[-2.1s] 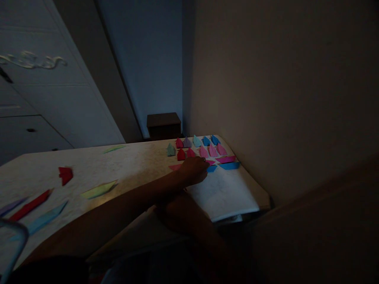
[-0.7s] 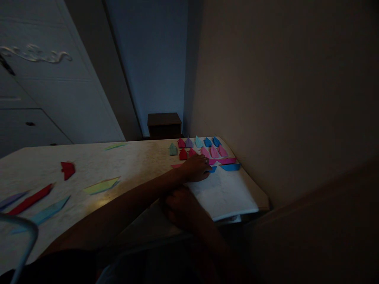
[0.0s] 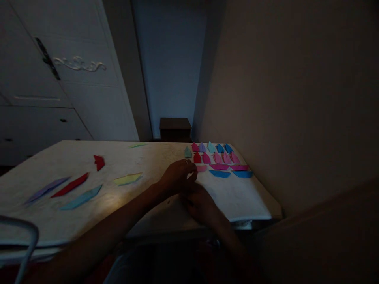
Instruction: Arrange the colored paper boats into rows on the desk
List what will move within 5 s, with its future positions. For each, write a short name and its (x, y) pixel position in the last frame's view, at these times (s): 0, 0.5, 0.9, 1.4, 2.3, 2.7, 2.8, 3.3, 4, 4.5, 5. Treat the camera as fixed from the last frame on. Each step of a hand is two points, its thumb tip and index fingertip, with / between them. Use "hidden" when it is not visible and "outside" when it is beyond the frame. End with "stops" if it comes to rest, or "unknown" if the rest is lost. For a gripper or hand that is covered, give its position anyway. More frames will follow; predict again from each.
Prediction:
lavender paper boat: (47, 189) (47, 189) (47, 189) (47, 189) (47, 189) (46, 196) (44, 195) (46, 186) (182, 178) (198, 180) (196, 174)
left hand: (194, 174)/(194, 175) (131, 210)/(129, 216) (126, 212)/(124, 217) (117, 204)/(114, 212) (114, 202)/(114, 209) (107, 202)/(105, 208) (108, 202)/(105, 209) (111, 200)/(110, 207) (118, 197)/(118, 205) (122, 196)/(121, 201) (122, 197)/(121, 202)
right hand: (181, 199)/(178, 198) (177, 197)/(173, 198) (144, 181)/(142, 181) (120, 165)/(114, 160) (78, 176)/(65, 176) (56, 190)/(56, 191) (58, 191)/(54, 190) (53, 184)/(52, 184) (184, 179)/(182, 177) (204, 185)/(198, 180) (196, 183)/(196, 175)

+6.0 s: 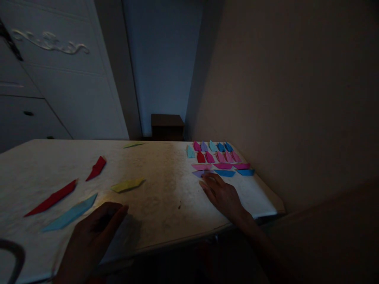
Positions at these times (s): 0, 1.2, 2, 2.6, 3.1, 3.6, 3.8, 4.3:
red paper boat: (53, 199) (53, 199) (59, 193) (200, 180) (246, 183) (251, 180) stops
left hand: (127, 211)/(124, 214) (94, 210)/(93, 222) (59, 196)/(60, 195) (200, 186)/(198, 183) (247, 187)/(241, 185) (255, 184)/(248, 178) (251, 179)/(246, 173) (201, 193)/(201, 194)
right hand: (205, 186)/(202, 179) (202, 197)/(197, 192) (200, 200)/(196, 196) (198, 213)/(194, 215) (196, 207)/(188, 201) (197, 208)/(189, 195) (197, 207)/(189, 196) (200, 207)/(194, 208)

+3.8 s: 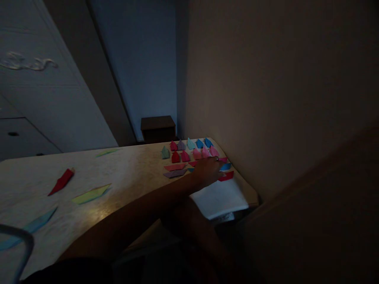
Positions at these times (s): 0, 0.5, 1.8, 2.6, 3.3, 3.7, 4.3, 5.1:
red paper boat: (62, 181) (62, 181) (62, 184) (171, 185) (200, 180) stops
left hand: (223, 174)/(220, 168) (163, 197)/(165, 196) (60, 220)/(73, 221) (122, 210)/(129, 212) (162, 211)/(167, 212) (157, 210)/(162, 211) (99, 158)/(104, 155) (103, 160)/(107, 162)
right hand: (160, 210)/(155, 200) (162, 211)/(157, 212) (66, 186)/(69, 182) (182, 189)/(167, 183) (207, 185)/(199, 176) (182, 196)/(180, 194) (150, 200)/(153, 203) (150, 202)/(151, 205)

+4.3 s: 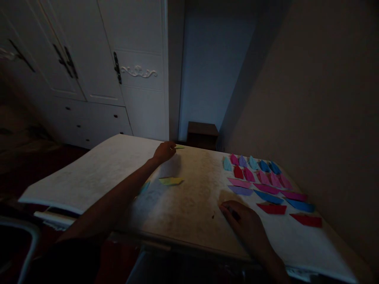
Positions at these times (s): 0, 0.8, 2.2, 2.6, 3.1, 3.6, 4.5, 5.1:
light green paper boat: (178, 148) (180, 151) (244, 202) (245, 202) (248, 200) (243, 198) stops
yellow paper boat: (171, 181) (171, 181) (171, 181) (171, 181) (171, 181) (171, 181) (171, 183) (219, 197)
left hand: (175, 149)/(177, 147) (176, 152)/(176, 154) (242, 193)/(241, 197) (245, 208)/(240, 199) (248, 203)/(243, 199) (210, 204)/(209, 207) (181, 201)/(183, 206) (189, 205)/(189, 207)
right hand: (222, 206)/(220, 209) (224, 209)/(220, 211) (242, 227)/(236, 230) (242, 228)/(236, 231) (241, 226)/(236, 229) (238, 219)/(234, 221) (175, 185)/(173, 185) (226, 204)/(219, 194)

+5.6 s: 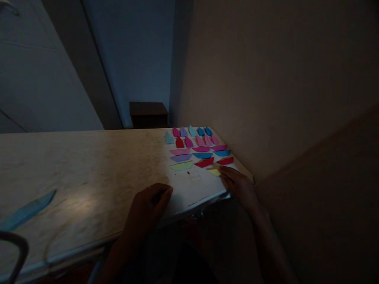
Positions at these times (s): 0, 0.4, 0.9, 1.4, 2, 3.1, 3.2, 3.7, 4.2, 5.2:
yellow paper boat: (216, 172) (221, 169) (221, 169) (220, 169) hidden hidden hidden (223, 169) stops
light blue paper boat: (27, 211) (27, 211) (27, 211) (27, 211) (27, 211) (27, 211) (27, 211) (27, 211) (27, 211) (108, 199)
left hand: (171, 190)/(172, 193) (172, 191)/(172, 194) (172, 193)/(171, 195) (170, 194)/(171, 196) (169, 194)/(170, 196) (170, 194)/(170, 198) (170, 194)/(170, 197) (169, 195)/(170, 198) (56, 216)/(61, 211) (98, 211)/(102, 206)
right hand: (223, 176)/(216, 170) (230, 174)/(219, 165) (227, 166)/(222, 162) (222, 165)/(218, 160) (205, 169)/(206, 163) (207, 169)/(205, 163) (208, 170)/(205, 163) (214, 182)/(212, 171) (182, 190)/(186, 197) (166, 203)/(180, 212)

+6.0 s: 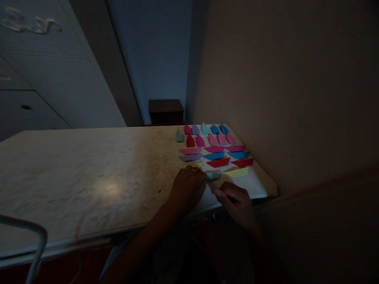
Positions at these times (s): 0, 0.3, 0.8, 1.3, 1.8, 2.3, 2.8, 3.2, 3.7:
left hand: (204, 181)/(205, 180) (202, 182)/(203, 179) (172, 180)/(174, 182) (103, 196)/(107, 201) (86, 197)/(92, 202) (85, 199)/(88, 208) (115, 191)/(114, 204) (135, 189)/(141, 194) (130, 194)/(140, 192)
right hand: (216, 190)/(221, 204) (215, 191)/(220, 206) (212, 185)/(218, 201) (146, 182)/(157, 199) (128, 190)/(133, 194) (138, 180)/(144, 193) (162, 167)/(168, 186) (158, 172)/(157, 188) (138, 187)/(137, 188)

